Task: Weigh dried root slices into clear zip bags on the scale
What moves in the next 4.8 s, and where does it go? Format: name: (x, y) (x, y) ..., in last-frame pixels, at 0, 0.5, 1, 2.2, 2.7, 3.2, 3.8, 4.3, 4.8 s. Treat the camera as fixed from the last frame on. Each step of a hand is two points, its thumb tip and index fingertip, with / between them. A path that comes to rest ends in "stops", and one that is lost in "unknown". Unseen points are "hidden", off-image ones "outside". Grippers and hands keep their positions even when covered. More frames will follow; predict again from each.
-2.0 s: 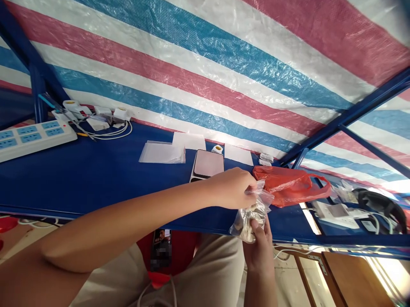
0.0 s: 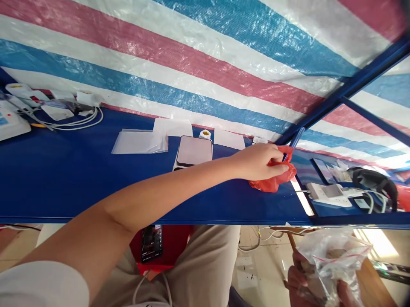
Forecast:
clear zip bag: (332, 263) (366, 263) (368, 197) (385, 262) (385, 251) (300, 194) (277, 183) (273, 188) (270, 191)
clear zip bag: (336, 258) (375, 258) (371, 191) (391, 254) (395, 246) (310, 195) (284, 184) (280, 189) (277, 192)
red plastic carrier bag: (272, 175) (290, 169) (282, 164) (284, 192) (275, 201) (257, 189) (250, 195) (246, 196) (253, 201)
left hand: (289, 167)/(271, 166) (277, 165)/(281, 165) (293, 188)/(301, 194) (279, 155)/(291, 147) (285, 173)/(292, 156) (269, 161)/(278, 145) (254, 176)/(271, 168) (269, 180)/(277, 166) (262, 190)/(261, 188)
right hand: (345, 282)/(331, 254) (377, 274)/(361, 242) (375, 223)/(324, 198) (400, 286)/(365, 234) (393, 261)/outside (292, 203)/(332, 196) (266, 194)/(271, 176) (268, 195)/(272, 183) (264, 196)/(266, 185)

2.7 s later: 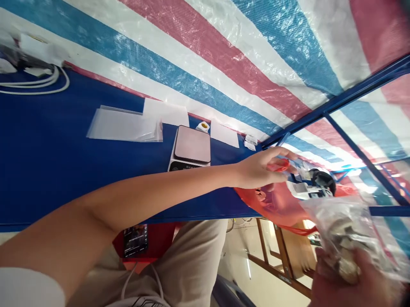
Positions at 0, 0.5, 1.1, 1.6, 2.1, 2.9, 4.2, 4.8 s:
clear zip bag: (346, 239) (297, 196) (276, 185) (272, 189) (269, 191) (271, 192) (265, 190) (273, 181)
clear zip bag: (349, 234) (300, 196) (278, 184) (273, 189) (270, 191) (272, 192) (266, 190) (275, 179)
red plastic carrier bag: (274, 201) (257, 189) (248, 193) (246, 195) (250, 199) (253, 201) (255, 201) (256, 196)
left hand: (292, 179)/(297, 164) (278, 166)/(283, 151) (259, 178)/(273, 172) (275, 184)/(281, 171) (262, 190)/(262, 189) (262, 193)/(262, 195) (269, 178)/(266, 184) (283, 164)/(282, 162)
right hand: (352, 246)/(369, 237) (286, 203)/(316, 197) (264, 194)/(268, 177) (264, 194)/(267, 183) (262, 195)/(262, 185) (264, 195)/(266, 189) (271, 187)/(273, 185) (283, 182)/(285, 183)

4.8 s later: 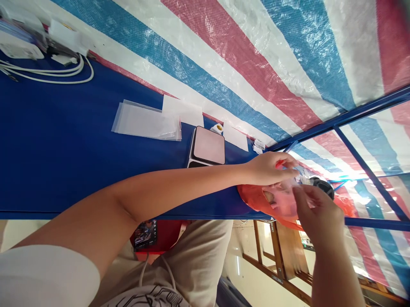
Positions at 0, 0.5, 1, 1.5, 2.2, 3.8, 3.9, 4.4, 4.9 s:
clear zip bag: (286, 188) (301, 185) (319, 192) (306, 191) (254, 192) (68, 167) (73, 169) (126, 175) (129, 176)
clear zip bag: (288, 186) (303, 183) (321, 190) (310, 190) (264, 194) (100, 87) (97, 85) (106, 91) (106, 91)
red plastic carrier bag: (268, 200) (269, 198) (270, 198) (266, 193) (274, 178) stops
left hand: (301, 174)/(298, 171) (301, 171)/(303, 165) (292, 170)/(299, 164) (292, 165)/(298, 158) unknown
right hand: (295, 189)/(295, 190) (311, 187)/(309, 188) (337, 196)/(334, 197) (319, 199)/(318, 203) (286, 203)/(277, 197) unknown

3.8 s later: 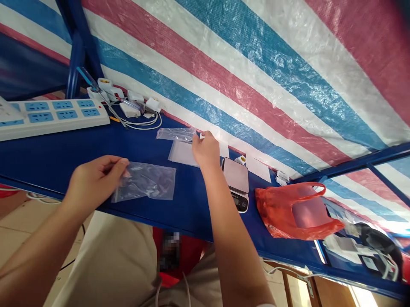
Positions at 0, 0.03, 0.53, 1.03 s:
clear zip bag: (146, 182) (148, 183) (181, 192) (177, 193)
left hand: (129, 163)/(128, 165) (132, 164)/(131, 167) (163, 171)/(162, 178) (163, 175)/(160, 166)

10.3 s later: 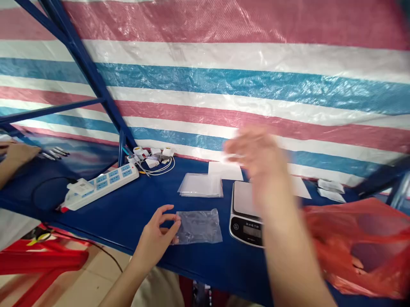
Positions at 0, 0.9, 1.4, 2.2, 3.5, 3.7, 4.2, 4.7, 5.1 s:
clear zip bag: (199, 227) (195, 243) (185, 257) (183, 256) (182, 259) (183, 261) (183, 264) (183, 261) (188, 248)
left hand: (181, 218)/(172, 209) (176, 225)/(174, 216) (172, 229)/(174, 220) (168, 222)/(168, 229) (166, 230)/(171, 228) (168, 232)/(168, 232) (166, 233)/(167, 230) (167, 233)/(163, 232) (166, 227)/(169, 229)
right hand: (222, 158)/(208, 158) (169, 259)/(179, 226) (181, 226)/(178, 225) (176, 227)/(173, 231) (174, 231)/(172, 236) (174, 233)/(173, 238) (173, 234)/(173, 238) (174, 233)/(173, 238) (184, 217)/(183, 223)

